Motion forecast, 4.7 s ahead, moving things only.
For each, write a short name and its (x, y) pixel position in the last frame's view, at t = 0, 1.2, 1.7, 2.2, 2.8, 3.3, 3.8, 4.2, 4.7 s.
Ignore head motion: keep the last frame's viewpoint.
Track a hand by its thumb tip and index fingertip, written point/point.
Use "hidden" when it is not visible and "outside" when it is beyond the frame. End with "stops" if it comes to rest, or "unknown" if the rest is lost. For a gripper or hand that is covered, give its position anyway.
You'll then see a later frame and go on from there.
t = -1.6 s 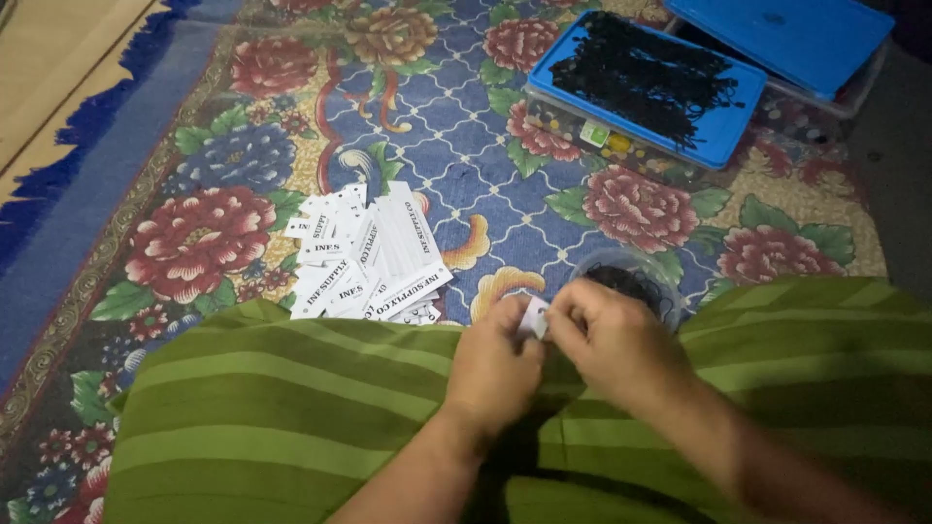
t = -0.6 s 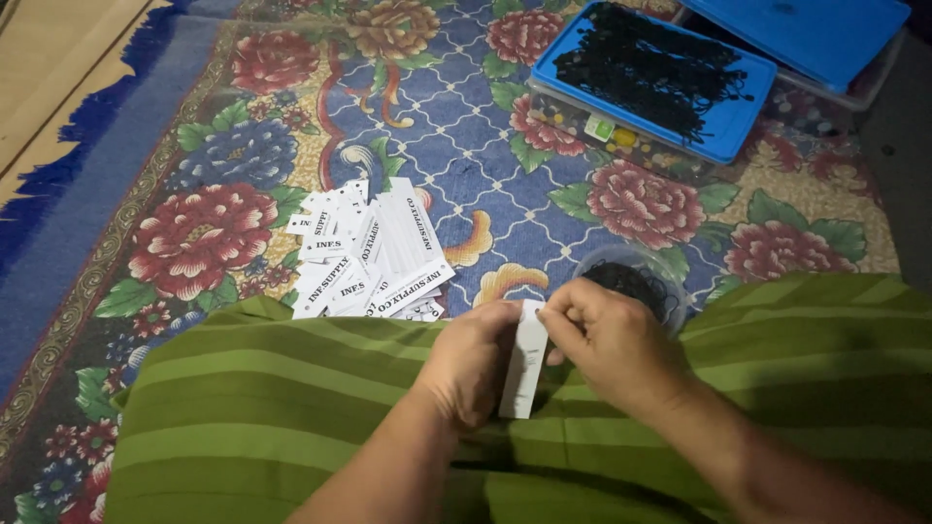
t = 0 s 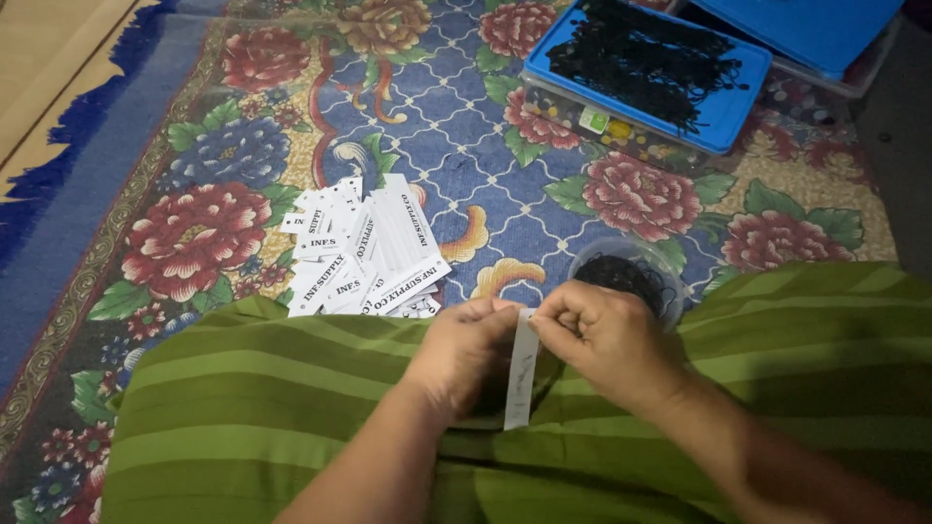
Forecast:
white paper hang tag: (521, 368) (508, 365) (507, 371) (499, 356) (532, 343) (555, 369) (522, 339) (540, 360) (565, 387)
black tag string: hidden (564, 403) (542, 360) (517, 313) hidden hidden (542, 304) (554, 338) (571, 384)
left hand: (523, 307)/(524, 312) (527, 305)/(533, 304) (522, 298)/(529, 312) (528, 323)/(520, 325) (532, 353)/(547, 338) (556, 374)/(540, 375) (536, 313)/(538, 326) (521, 332)/(524, 333) (547, 382)/(549, 384)
right hand: (543, 320)/(549, 330) (693, 236)/(683, 246) (547, 327)/(537, 329) (543, 341)/(538, 342) (530, 319)/(542, 332) (558, 355)/(557, 360) (560, 319)/(560, 321) (525, 335)/(529, 338) (568, 360)/(573, 373)

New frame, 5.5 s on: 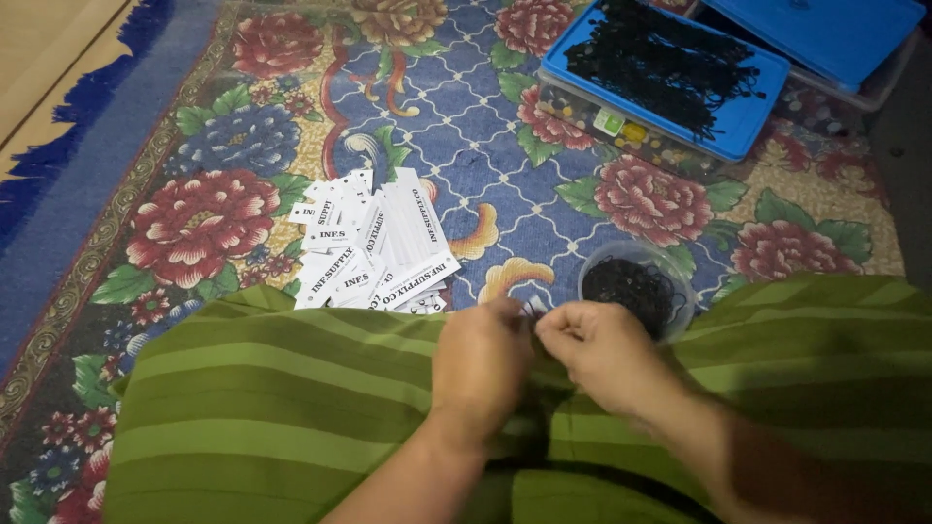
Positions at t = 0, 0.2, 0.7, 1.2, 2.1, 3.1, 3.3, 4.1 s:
white paper hang tag: (529, 313) (537, 334) (561, 390) (508, 312) (531, 344) (577, 254) (552, 272) (558, 336)
black tag string: (536, 307) (543, 329) (564, 390) (519, 302) hidden (578, 262) (556, 280) (562, 356)
left hand: (522, 326)/(526, 326) (531, 364)/(539, 363) (553, 391)/(544, 385) (494, 277)/(512, 289) (495, 299)/(487, 307) (562, 323)/(557, 324) (539, 271)/(493, 209) (532, 310)/(535, 314)
right hand: (543, 338)/(542, 345) (539, 350)/(553, 355) (557, 365)/(552, 364) (533, 353)/(523, 353) (551, 357)/(545, 349) (580, 287)/(574, 279) (572, 298)/(563, 293) (551, 308)/(552, 317)

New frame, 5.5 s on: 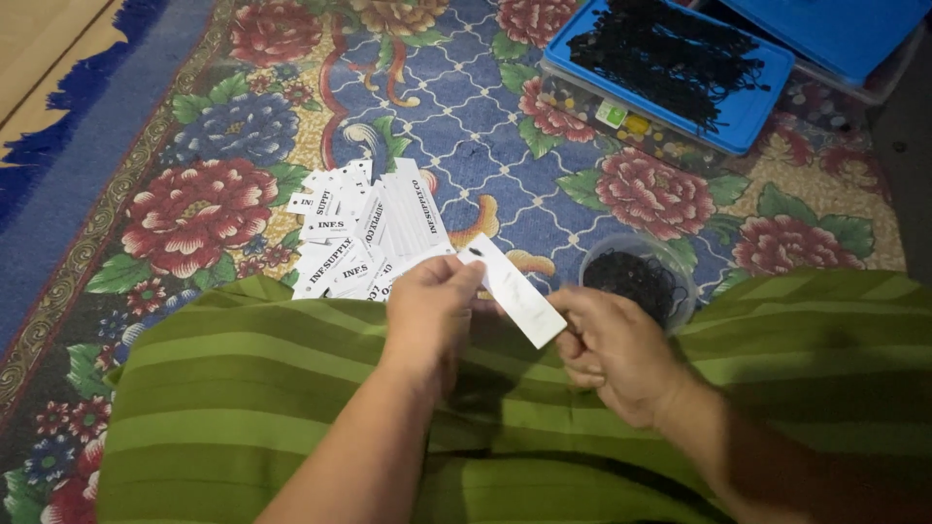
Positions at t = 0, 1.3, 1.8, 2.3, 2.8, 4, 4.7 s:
white paper hang tag: (513, 290) (667, 209) (669, 216) stops
white paper hang tag: (412, 266) (412, 266) (426, 267) (409, 261) (414, 224) (441, 263) (519, 286)
black tag string: (491, 272) (652, 183) stops
left hand: (478, 261)/(484, 274) (441, 259)/(437, 259) (409, 273)/(361, 258) (396, 273)/(373, 266) (441, 266)/(418, 259) (471, 278)/(459, 273) (530, 286)/(533, 301)
right hand: (558, 296)/(542, 306) (688, 226)/(692, 264) (632, 276)/(633, 264) (624, 275)/(629, 276) (635, 268)/(635, 264) (619, 316)/(615, 325) (593, 295)/(593, 296)

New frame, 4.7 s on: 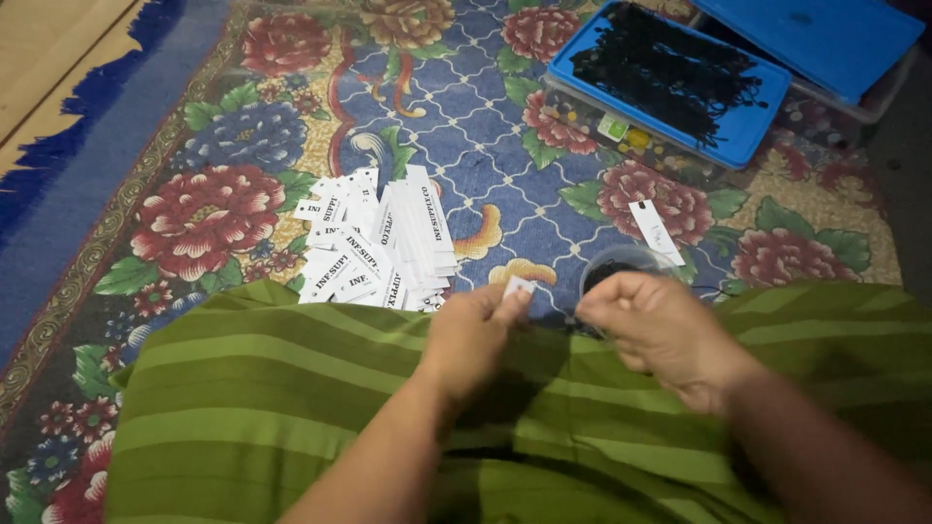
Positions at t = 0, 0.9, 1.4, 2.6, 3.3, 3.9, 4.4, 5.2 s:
white paper hang tag: (514, 295) (476, 286) (552, 301) (549, 361) (544, 368) (546, 367) (493, 341) (496, 311)
black tag string: (568, 323) (580, 312) (623, 304) hidden (558, 324) (534, 316) (515, 309) (503, 319)
left hand: (526, 297)/(528, 311) (466, 270)/(461, 242) (556, 320)/(565, 293) (561, 321)/(562, 348) (557, 328)/(555, 347) (555, 336)/(560, 356) (489, 316)/(504, 306) (482, 286)/(495, 275)
right hand: (586, 306)/(586, 307) (590, 300)/(577, 293) (577, 303)/(584, 285) (583, 325)/(589, 309) (562, 336)/(553, 298) (574, 321)/(556, 303) (563, 325)/(549, 321) (527, 379)/(521, 392)

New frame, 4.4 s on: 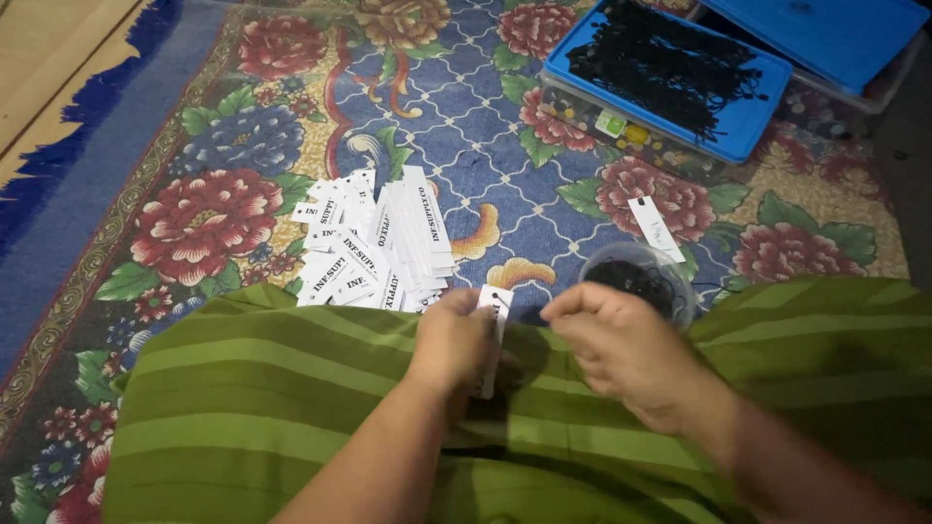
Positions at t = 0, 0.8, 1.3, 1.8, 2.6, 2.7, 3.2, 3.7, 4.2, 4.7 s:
white paper hang tag: (491, 339) (491, 310) (490, 319) (491, 329) (482, 300) (511, 293) (491, 279) (520, 270) (671, 221) (663, 229)
black tag string: (513, 307) (499, 317) (506, 312) (497, 313) (485, 300) (481, 291) (460, 243) (576, 236) (665, 230) (633, 205)
left hand: (486, 315)/(501, 304) (477, 285)/(491, 273) (468, 276)/(491, 272) (473, 276)/(489, 280) (426, 257)/(461, 268) (472, 257)/(506, 274) (498, 305)/(509, 313) (527, 306)/(539, 305) (446, 275)/(447, 276) (378, 267)/(374, 266)
right hand: (559, 323)/(546, 319) (525, 377)/(519, 390) (539, 346)/(517, 332) (530, 360)/(507, 337) (535, 348)/(523, 357) (562, 326)/(563, 344) (546, 341)/(540, 340) (580, 314)/(568, 307) (712, 258)/(697, 243) (710, 261)/(709, 266)

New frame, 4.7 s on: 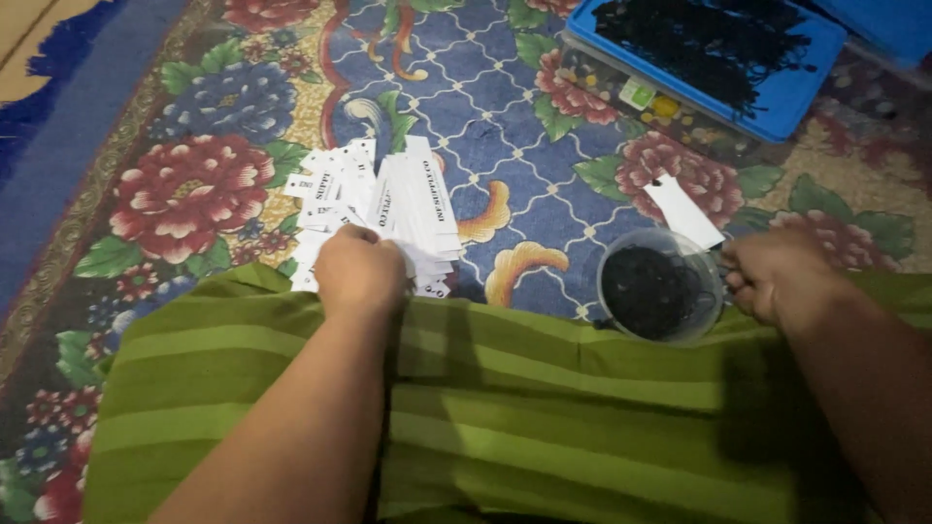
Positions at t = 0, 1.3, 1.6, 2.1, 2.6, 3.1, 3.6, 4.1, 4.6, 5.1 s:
white paper hang tag: (393, 250) (450, 220) (552, 280) (567, 325) (539, 290) (581, 311) (530, 287) (526, 286) (548, 310) (546, 363)
black tag string: hidden hidden hidden (606, 323) hidden hidden hidden (617, 272) (604, 376) (589, 387)
left hand: (381, 251)/(376, 249) (448, 258)/(438, 229) (536, 301)/(538, 273) (555, 353)/(551, 329) (533, 333)/(547, 284) (583, 347)/(583, 337) (522, 321)/(526, 299) (537, 310)/(537, 305) (566, 313)/(559, 340) (570, 324)/(573, 358)
right hand: (730, 250)/(728, 254) (677, 270)/(683, 246) (681, 270)/(687, 255) (625, 335)/(625, 331) (682, 271)/(677, 266) (603, 325)/(592, 318) (712, 230)/(722, 256) (630, 275)/(614, 262) (598, 316)/(585, 316) (588, 326)/(574, 326)

